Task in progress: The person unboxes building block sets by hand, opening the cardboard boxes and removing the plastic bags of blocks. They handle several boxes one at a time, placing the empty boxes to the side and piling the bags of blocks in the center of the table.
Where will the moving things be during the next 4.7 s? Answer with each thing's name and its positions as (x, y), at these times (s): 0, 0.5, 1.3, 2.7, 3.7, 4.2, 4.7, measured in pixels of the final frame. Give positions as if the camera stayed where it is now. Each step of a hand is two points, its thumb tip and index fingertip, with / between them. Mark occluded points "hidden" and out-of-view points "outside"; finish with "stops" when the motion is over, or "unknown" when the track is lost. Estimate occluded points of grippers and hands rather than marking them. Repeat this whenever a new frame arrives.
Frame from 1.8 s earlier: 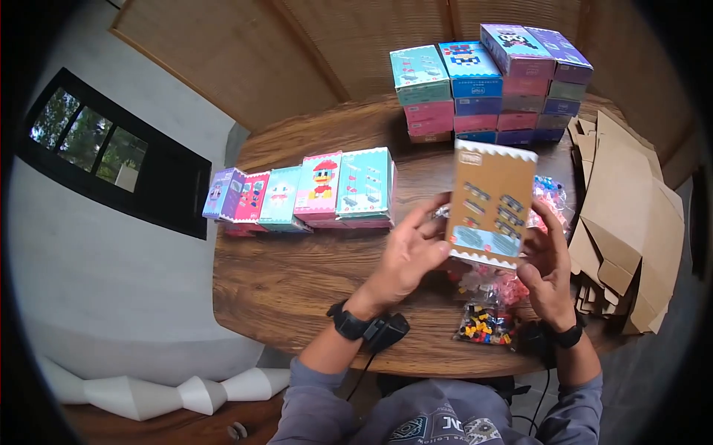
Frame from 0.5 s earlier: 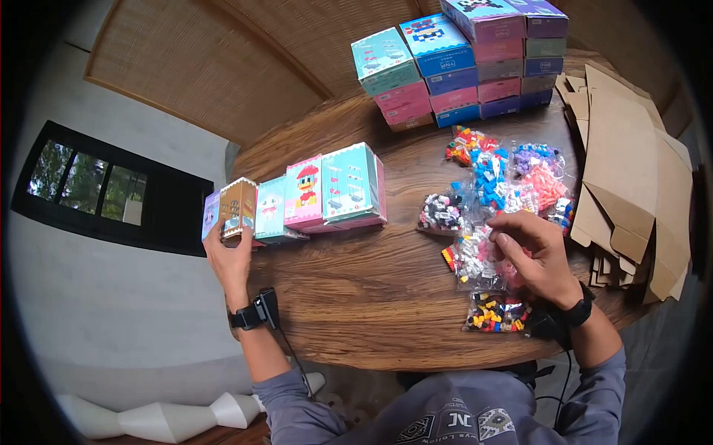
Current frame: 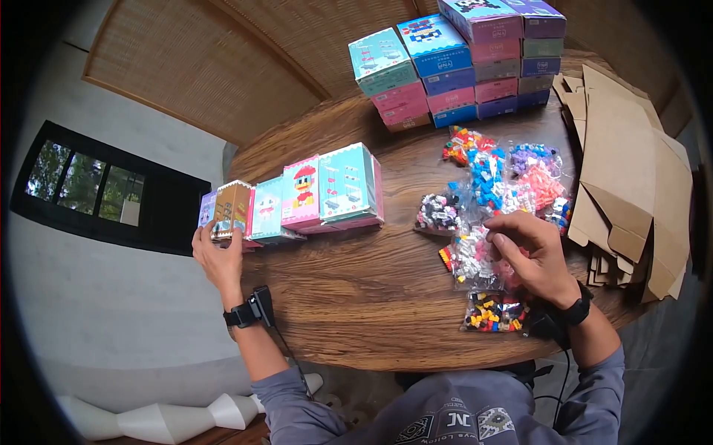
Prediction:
lilac and blue box with black pixel character: (480, 13) (480, 13) (480, 13) (468, 12) (449, 207) (444, 210) (438, 206)
left hand: (236, 229)/(213, 223) (249, 218)/(245, 205) (425, 206)/(436, 203) (420, 210)/(431, 205) (400, 220)/(420, 170) (393, 214)/(419, 176) (392, 211)/(414, 174)
right hand: (498, 241)/(490, 225) (498, 241)/(489, 226) (499, 234)/(489, 220) (487, 32)/(461, 5) (494, 241)/(494, 224) (494, 274)/(486, 251) (482, 228)/(478, 197)

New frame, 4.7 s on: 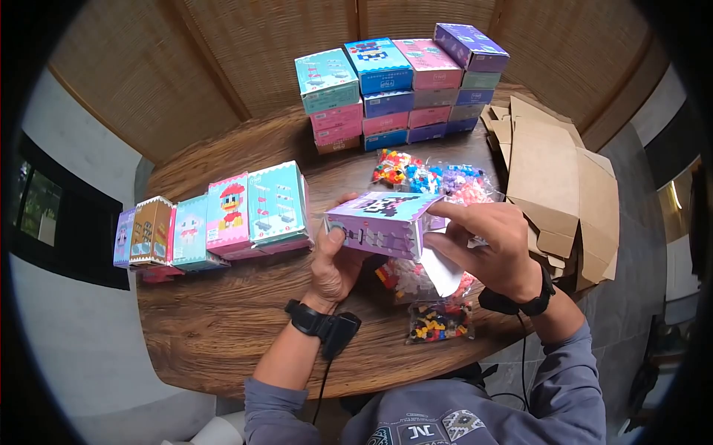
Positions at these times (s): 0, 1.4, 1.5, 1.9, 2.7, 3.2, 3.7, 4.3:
lilac and blue box with black pixel character: (382, 222) (382, 223) (376, 221) (369, 227) (362, 237) (358, 241) (362, 240) (372, 242)
bag of purple and blue blocks: hidden hidden (442, 219) (527, 179) (455, 197) stops
left hand: (338, 228)/(353, 193) (334, 226)/(355, 194) (324, 221)/(350, 192) (309, 217)/(339, 191) (301, 219)/(340, 196) (312, 215)/(345, 195) (306, 218)/(352, 200) (306, 218)/(357, 198)
right hand: (432, 239)/(431, 209) (441, 232)/(444, 220) (452, 224)/(459, 210) (570, 184)/(558, 163) (477, 242)/(485, 234) (469, 244)/(472, 212) (469, 260)/(469, 225) (437, 293)/(428, 269)

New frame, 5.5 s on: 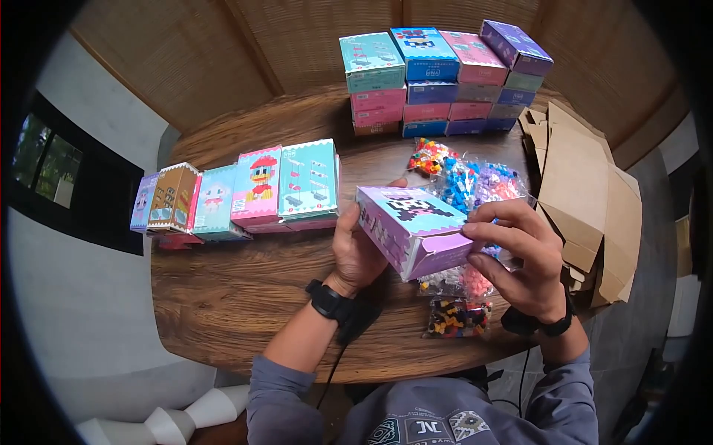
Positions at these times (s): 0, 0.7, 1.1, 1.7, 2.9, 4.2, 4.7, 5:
lilac and blue box with black pixel character: (412, 229) (414, 231) (416, 232) (418, 225) (464, 209) (463, 228) (444, 255) (423, 264)
left hand: (349, 197)/(402, 184) (350, 198)/(405, 185) (356, 201)/(406, 185) (357, 202)/(406, 184) (379, 222)/(415, 193) (424, 263)/(392, 164) (464, 340)/(430, 205) (427, 328)/(427, 225)
right hand: (470, 256)/(467, 228) (469, 250)/(464, 233) (470, 247)/(469, 226) (462, 258)/(466, 213) (512, 239)/(527, 185) (484, 272)/(494, 215) (481, 286)/(487, 274) (479, 296)/(473, 290)

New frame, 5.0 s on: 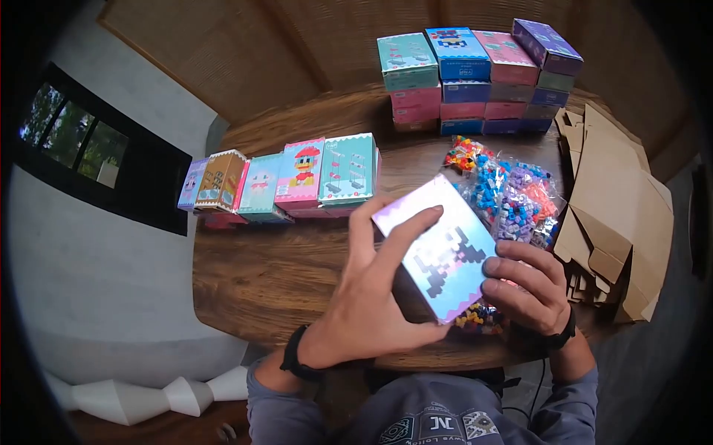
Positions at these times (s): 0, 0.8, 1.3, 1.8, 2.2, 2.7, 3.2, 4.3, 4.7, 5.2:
lilac and blue box with black pixel character: (439, 249) (276, 174) (274, 167) (255, 175) (249, 178) stops
dark purple block set box: (547, 46) (547, 46) (547, 46) (547, 46) (547, 46) (547, 46) (541, 42) (458, 214) (460, 215) (452, 208)
left hand: (439, 313)/(442, 212) (286, 211)/(263, 147) (291, 195)/(302, 165) (269, 198)/(270, 179) (426, 245)/(437, 230) (436, 208)/(445, 203) (422, 212)/(436, 205) (418, 227)/(425, 172) (421, 228)/(425, 173) (404, 214)/(419, 172)
right hand: (494, 290)/(485, 280) (505, 267)/(500, 257) (508, 269)/(504, 258) (505, 271)/(502, 258) (507, 267)/(503, 254) (583, 122)/(594, 93) (541, 47)/(569, 37) (492, 257)/(512, 193) (504, 253)/(515, 215) (514, 257)/(514, 235)

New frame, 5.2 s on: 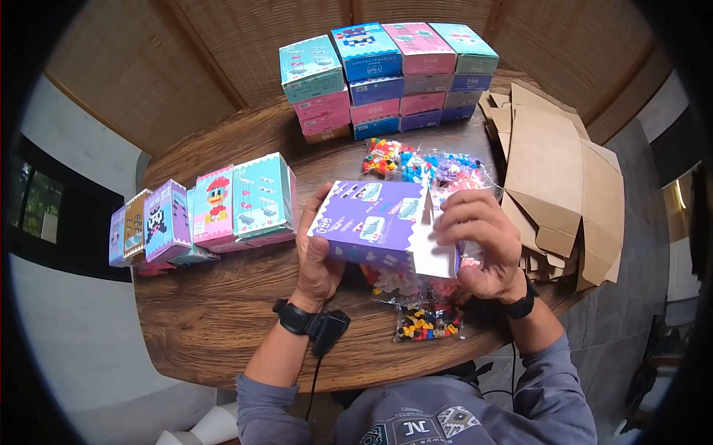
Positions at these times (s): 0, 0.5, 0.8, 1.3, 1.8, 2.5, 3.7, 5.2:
dark purple block set box: (371, 221) (375, 234) (375, 233) (369, 229) (363, 225) (353, 223) (356, 235) (370, 242)
bag of red, yellow, white and teal blocks: hidden hidden hidden (427, 227) (435, 221) (454, 223) (453, 186) (453, 186)
left hand: (317, 241)/(332, 186) (317, 240)/(343, 191) (323, 242)/(343, 190) (306, 230)/(340, 188) (299, 226)/(336, 188) (285, 219)/(331, 190) (279, 216)/(336, 189) (294, 224)/(346, 191)
right hand: (450, 263)/(445, 240) (425, 261)/(423, 232) (420, 273)/(424, 230) (439, 251)/(443, 237) (470, 237)/(475, 213) (464, 237)/(482, 206) (468, 249)/(471, 221) (440, 268)/(436, 251)

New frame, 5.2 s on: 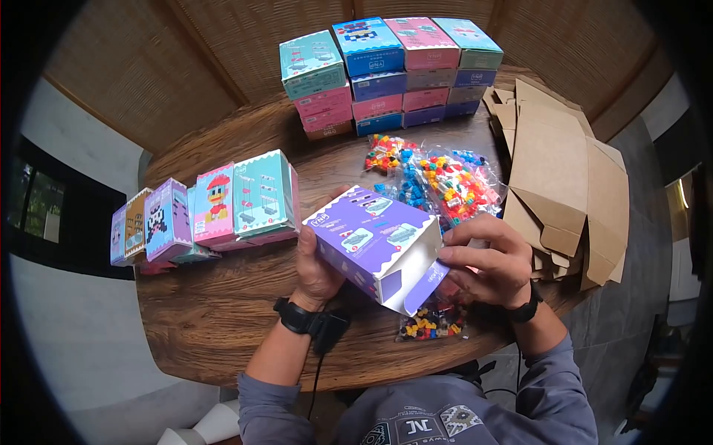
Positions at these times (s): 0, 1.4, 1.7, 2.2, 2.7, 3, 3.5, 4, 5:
dark purple block set box: (372, 241) (377, 241) (375, 243) (382, 244) (385, 223) (232, 176) (200, 195) (204, 194) (189, 192)
left hand: (294, 223)/(348, 188) (312, 234)/(350, 189) (314, 236)/(354, 192) (321, 235)/(357, 193) (392, 260)/(306, 174) (213, 197)/(193, 160) (197, 203)/(174, 177) (224, 216)/(189, 193) (234, 215)/(181, 183)
right hand: (443, 268)/(440, 251) (440, 252)/(441, 230) (434, 258)/(436, 238) (428, 280)/(433, 231) (427, 272)/(435, 238) (437, 260)/(434, 240) (437, 260)/(434, 250) stops

